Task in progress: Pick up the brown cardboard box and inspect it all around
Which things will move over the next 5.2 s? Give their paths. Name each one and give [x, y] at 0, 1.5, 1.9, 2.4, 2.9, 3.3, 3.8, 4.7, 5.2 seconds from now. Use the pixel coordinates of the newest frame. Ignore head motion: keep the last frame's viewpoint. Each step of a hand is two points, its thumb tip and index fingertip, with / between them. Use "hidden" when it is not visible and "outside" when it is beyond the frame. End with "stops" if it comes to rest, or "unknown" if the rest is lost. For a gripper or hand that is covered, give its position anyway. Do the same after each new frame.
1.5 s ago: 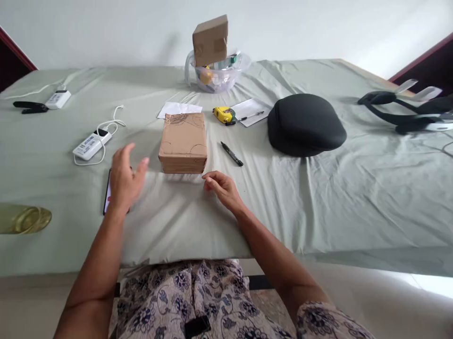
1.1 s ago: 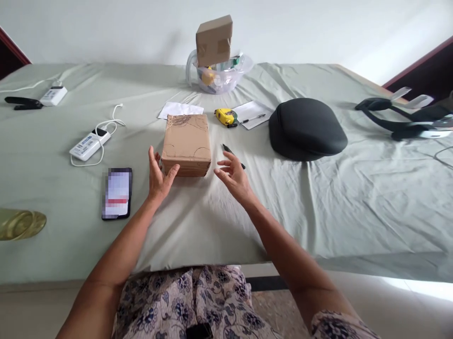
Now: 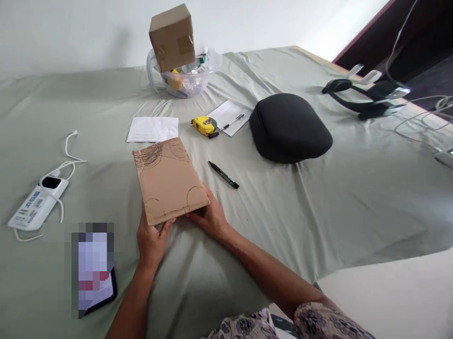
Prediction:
brown cardboard box with black scribbles: [169, 181] [165, 178] [166, 177] [166, 177] [167, 178] [176, 182] [166, 185] [188, 188] [188, 189]
left hand: [170, 216]/[158, 207] [167, 215]/[160, 211] [168, 216]/[155, 207] [172, 218]/[155, 205] [170, 216]/[154, 205] [173, 218]/[152, 196] [162, 231]/[128, 216] [178, 233]/[163, 211] [178, 231]/[164, 208]
right hand: [185, 213]/[196, 181] [186, 213]/[192, 182] [185, 214]/[193, 182] [185, 216]/[194, 183] [190, 215]/[193, 182] [196, 222]/[210, 176] [191, 220]/[190, 199] [208, 224]/[210, 192] [210, 222]/[209, 194]

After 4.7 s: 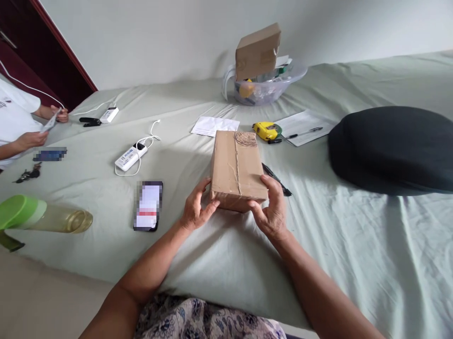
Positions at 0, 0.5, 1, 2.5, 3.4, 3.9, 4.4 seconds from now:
brown cardboard box with black scribbles: [237, 169] [237, 170] [236, 169] [227, 165] [220, 162] [220, 162] [234, 168]
left hand: [217, 202]/[210, 179] [217, 201]/[211, 179] [217, 200]/[210, 178] [219, 200]/[206, 182] [221, 199]/[206, 191] [215, 196]/[203, 192] [220, 201]/[207, 181]
right hand: [248, 202]/[259, 176] [251, 200]/[258, 176] [251, 200]/[256, 175] [241, 202]/[252, 170] [225, 202]/[233, 180] [224, 201]/[231, 179] [246, 205]/[263, 168]

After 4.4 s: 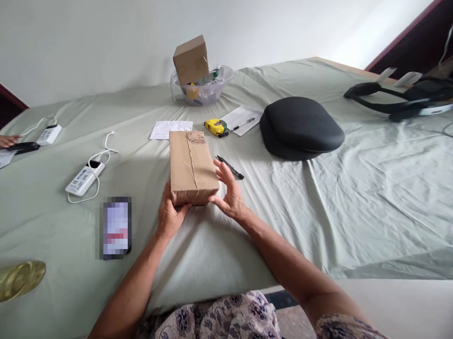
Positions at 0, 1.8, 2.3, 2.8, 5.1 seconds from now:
brown cardboard box with black scribbles: [193, 168] [188, 172] [186, 171] [183, 170] [187, 172]
right hand: [208, 200]/[214, 163] [208, 197]/[203, 175] [203, 201]/[203, 171] [195, 206]/[202, 166] [207, 201]/[203, 170]

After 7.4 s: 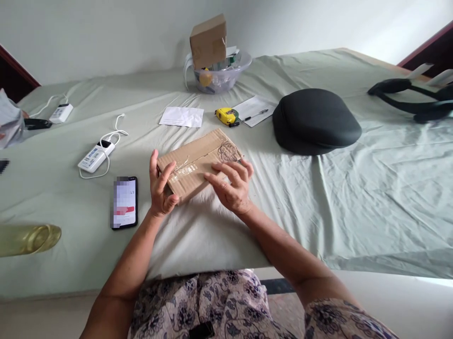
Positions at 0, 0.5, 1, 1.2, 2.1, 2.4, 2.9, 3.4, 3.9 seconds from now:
brown cardboard box with black scribbles: [199, 166] [199, 162] [190, 158] [187, 158] [188, 152] [190, 151] [194, 156] [200, 159] [195, 163]
left hand: [177, 201]/[173, 161] [186, 193]/[177, 162] [165, 170]/[152, 152] [182, 179]/[177, 161] [172, 176]/[174, 162] [189, 184]/[168, 159] [197, 187]/[168, 158] [190, 190]/[169, 158] [179, 187]/[158, 152]
right hand: [209, 181]/[200, 177] [214, 175]/[208, 164] [219, 178]/[214, 168] [204, 193]/[200, 180] [206, 182]/[207, 184] [199, 190]/[198, 191] [203, 195]/[195, 187] [205, 183]/[202, 161] [230, 159]/[229, 143]

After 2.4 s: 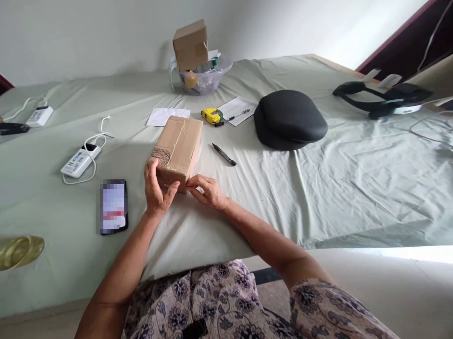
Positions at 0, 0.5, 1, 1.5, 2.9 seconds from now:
brown cardboard box with black scribbles: [177, 152] [181, 156] [187, 159] [182, 163] [172, 152]
left hand: [177, 183]/[155, 160] [185, 186]/[155, 160] [179, 189]/[156, 159] [168, 188]/[145, 154] [159, 173]/[143, 165]
right hand: [188, 189]/[187, 190] [191, 193]/[183, 186] [193, 182]/[189, 160] [215, 158]/[214, 142] [200, 167]/[204, 153]

